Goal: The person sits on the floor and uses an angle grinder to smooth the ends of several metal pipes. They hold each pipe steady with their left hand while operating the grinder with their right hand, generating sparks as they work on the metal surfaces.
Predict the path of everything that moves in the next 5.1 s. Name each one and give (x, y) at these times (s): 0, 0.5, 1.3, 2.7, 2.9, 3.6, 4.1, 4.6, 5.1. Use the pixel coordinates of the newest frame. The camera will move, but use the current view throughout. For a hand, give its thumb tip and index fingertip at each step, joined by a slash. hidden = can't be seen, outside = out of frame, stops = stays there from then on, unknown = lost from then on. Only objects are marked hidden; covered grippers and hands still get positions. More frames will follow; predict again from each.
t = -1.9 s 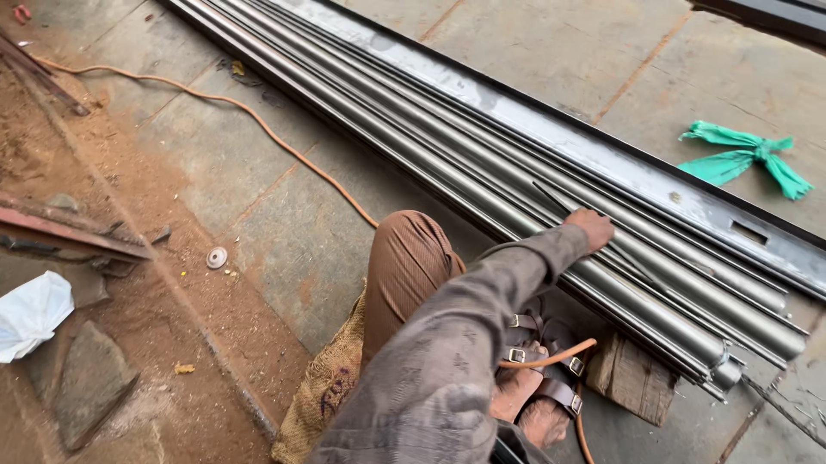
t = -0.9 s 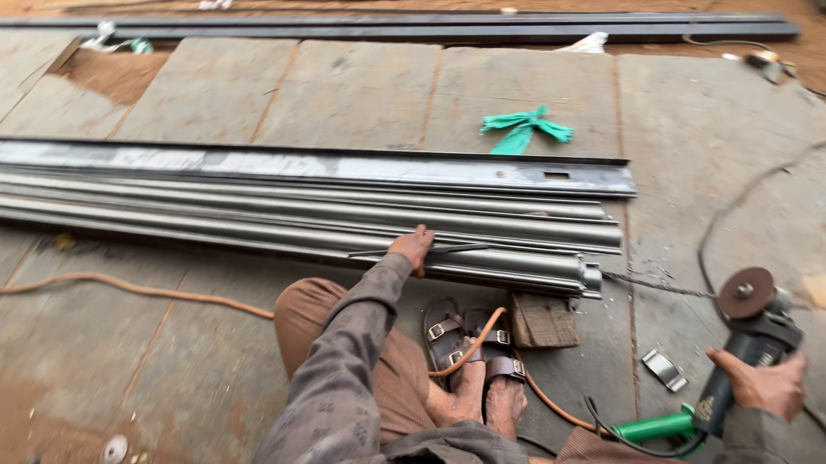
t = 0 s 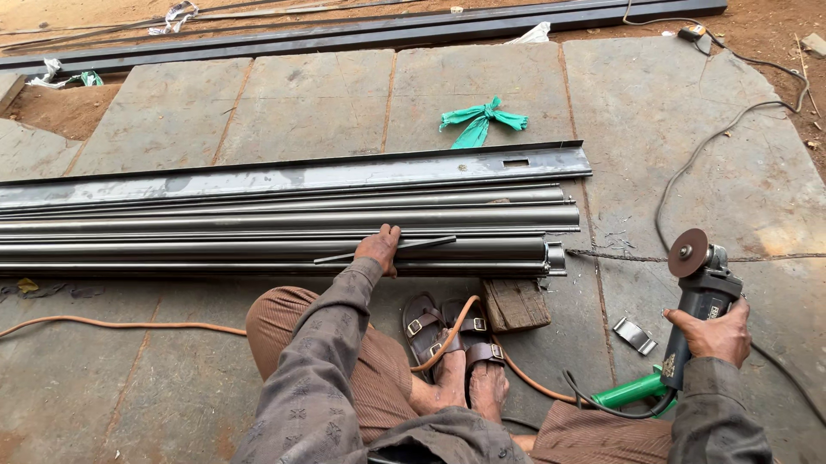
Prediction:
angle grinder: (700, 303) (714, 297) (696, 310) (701, 302) (703, 304) (696, 297) (691, 289) (684, 281) (692, 273)
long curved metal slat: (277, 253) (295, 252) (393, 261) (397, 262) (399, 262) (399, 260) (402, 256) stops
thin flat metal file: (386, 250) (390, 246) (465, 249) (467, 254) (468, 255) (470, 253) (469, 252) stops
left hand: (397, 277)/(393, 235) (412, 258)/(397, 232) (476, 258)/(480, 234) (482, 261)/(486, 236) (481, 261)/(486, 236) stops
right hand: (669, 309)/(737, 298) (673, 298)/(753, 282) (674, 337)/(732, 311) (708, 322)/(722, 279) (706, 322)/(724, 278) (711, 315)/(722, 274) (703, 308)/(713, 264) (701, 297)/(708, 259) (687, 303)/(723, 255)

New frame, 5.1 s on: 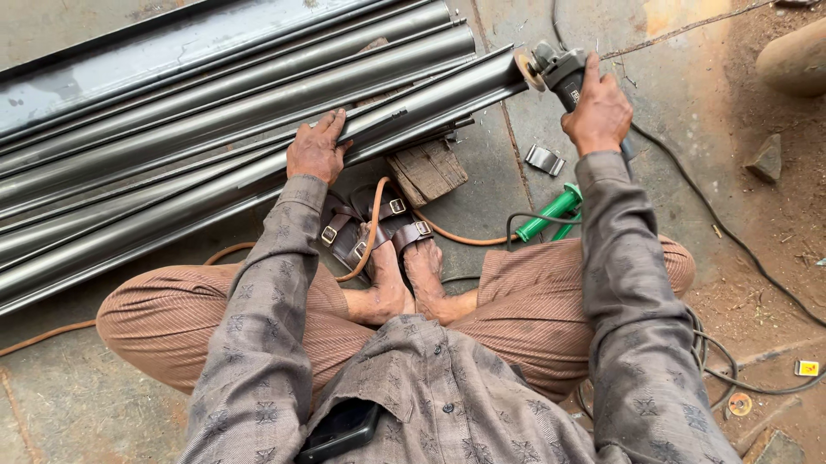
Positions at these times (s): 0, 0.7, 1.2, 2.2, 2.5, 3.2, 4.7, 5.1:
angle grinder: (570, 85) (573, 56) (580, 83) (580, 90) (580, 93) (591, 125) (600, 124) (599, 128)
long curved metal slat: (265, 175) (261, 180) (190, 218) (110, 239) (130, 234) (239, 202) (219, 200) (219, 200)
thin flat metal file: (330, 143) (336, 142) (329, 137) (316, 128) (309, 140) (399, 144) (332, 87) (254, 39)
left hand: (348, 148)/(343, 112) (348, 150)/(348, 113) (364, 145)/(361, 119) (332, 129)/(329, 95) (329, 140)/(324, 110) (403, 147)/(396, 137) (334, 91)/(344, 87) (250, 71)/(257, 47)
right hand: (570, 120)/(597, 54) (567, 101)/(593, 46) (567, 114)/(590, 52) (508, 168)/(559, 130) (559, 131)/(628, 102) (566, 146)/(616, 107) (563, 148)/(627, 114) (566, 146)/(616, 120)

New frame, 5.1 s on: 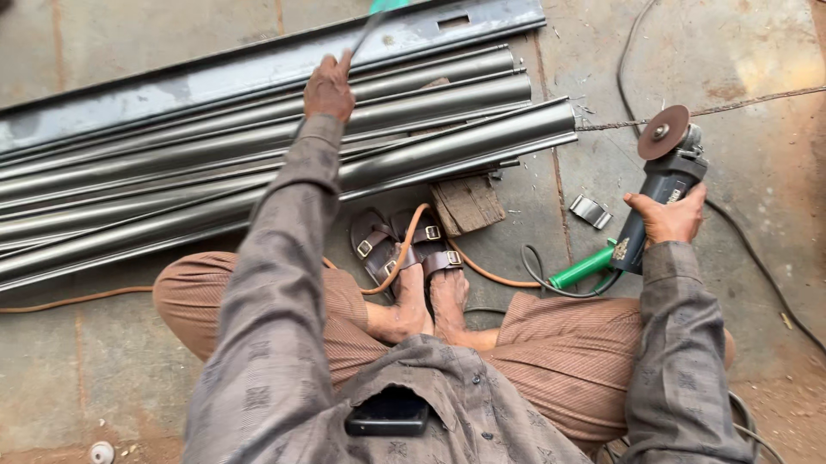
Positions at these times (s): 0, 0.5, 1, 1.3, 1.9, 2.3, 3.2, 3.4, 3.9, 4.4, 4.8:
angle grinder: (665, 183) (666, 179) (673, 178) (671, 179) (662, 175) (634, 165) (614, 163) (612, 162) (633, 157) (623, 160) (620, 160)
long curved metal slat: (290, 193) (290, 193) (290, 193) (290, 193) (331, 179) (351, 165) (359, 159) stops
thin flat metal file: (348, 58) (285, 134) (283, 163) (277, 115) (455, 158) stops
left hand: (339, 85)/(349, 65) (297, 142)/(298, 133) (293, 156)/(293, 153) (294, 119)/(279, 115) (475, 153)/(473, 143) (481, 148)/(480, 135) (482, 145)/(474, 140) stops
right hand: (628, 196)/(684, 178) (631, 194)/(687, 173) (633, 191)/(695, 167) (630, 185)/(717, 158) (627, 190)/(703, 164) (603, 187)/(666, 148) (594, 186)/(645, 139) (592, 186)/(640, 138) (604, 182)/(667, 136) (599, 184)/(656, 138) (594, 185)/(647, 138)

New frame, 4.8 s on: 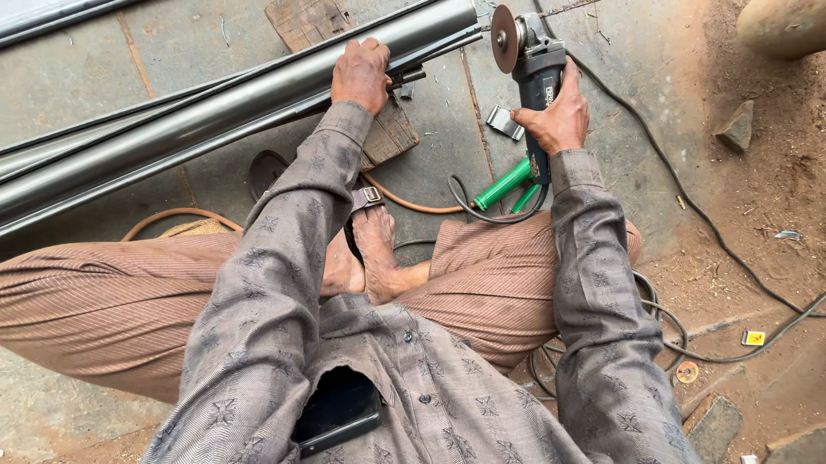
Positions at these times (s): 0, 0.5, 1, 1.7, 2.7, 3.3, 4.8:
angle grinder: (539, 82) (530, 87) (530, 76) (528, 81) (519, 78) (523, 74) (540, 82)
long curved metal slat: (239, 104) (241, 106) (255, 107) (260, 112) (254, 104) (244, 116) (251, 111)
thin flat metal file: (361, 90) (364, 88) (369, 92) (370, 91) (368, 85) (326, 61) (340, 67)
left hand: (388, 82)/(380, 66) (390, 82)/(379, 67) (384, 75)/(383, 61) (388, 78)/(384, 62) (387, 72)/(382, 59) (350, 91)/(315, 63) (364, 100)/(322, 58)
right hand: (516, 113)/(565, 55) (514, 113)/(561, 51) (508, 113)/(553, 51) (513, 111)/(556, 49) (509, 112)/(549, 51) (511, 109)/(550, 46) (523, 114)/(565, 54)

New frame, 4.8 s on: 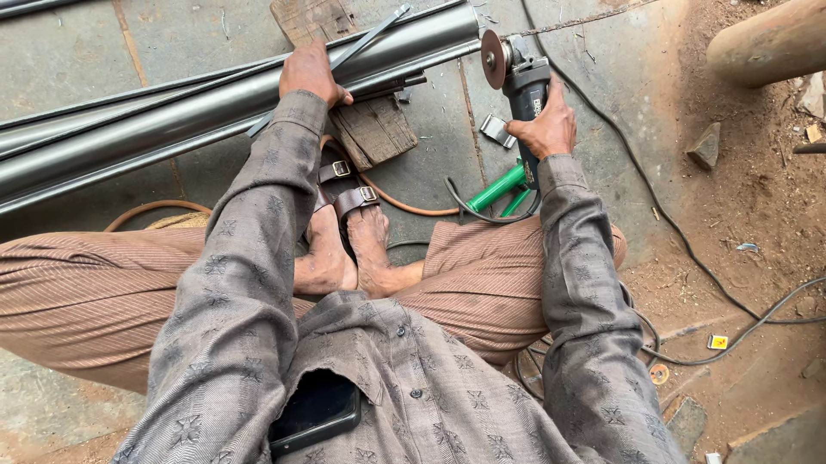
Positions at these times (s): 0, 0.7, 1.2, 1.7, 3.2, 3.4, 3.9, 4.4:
long curved metal slat: (240, 103) (245, 106) (246, 104) (227, 111) (256, 130) stops
thin flat metal file: (333, 67) (333, 67) (331, 65) (335, 61) (374, 81) stops
left hand: (355, 101)/(315, 56) (355, 102)/(314, 58) (354, 104)/(317, 58) (348, 108)/(318, 54) (392, 78)/(403, 49) stops
right hand: (509, 125)/(550, 71) (511, 122)/(554, 63) (511, 116)/(555, 55) (515, 109)/(563, 58) (514, 120)/(567, 70) (512, 118)/(565, 63) (510, 114)/(562, 60) (508, 109)/(557, 52)

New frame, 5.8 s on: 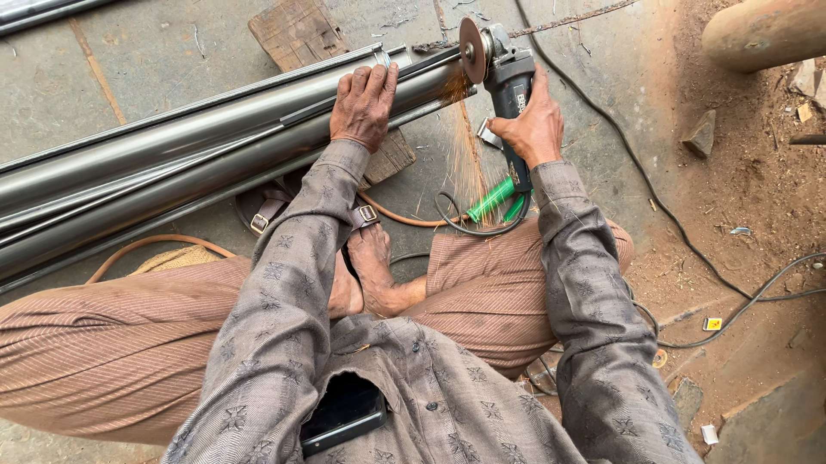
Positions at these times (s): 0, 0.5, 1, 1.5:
angle grinder: (508, 95) (527, 92) (490, 91) (494, 90)
long curved metal slat: (241, 165) (222, 173) (200, 180) (200, 182)
thin flat metal file: (361, 94) (349, 98) (304, 114) (309, 117)
left hand: (382, 97)/(392, 62) (352, 100)/(376, 72) (319, 157)/(301, 105) (322, 163)/(308, 102)
right hand: (490, 120)/(536, 58) (501, 120)/(554, 65) (479, 123)/(525, 60) (478, 122)/(523, 59)

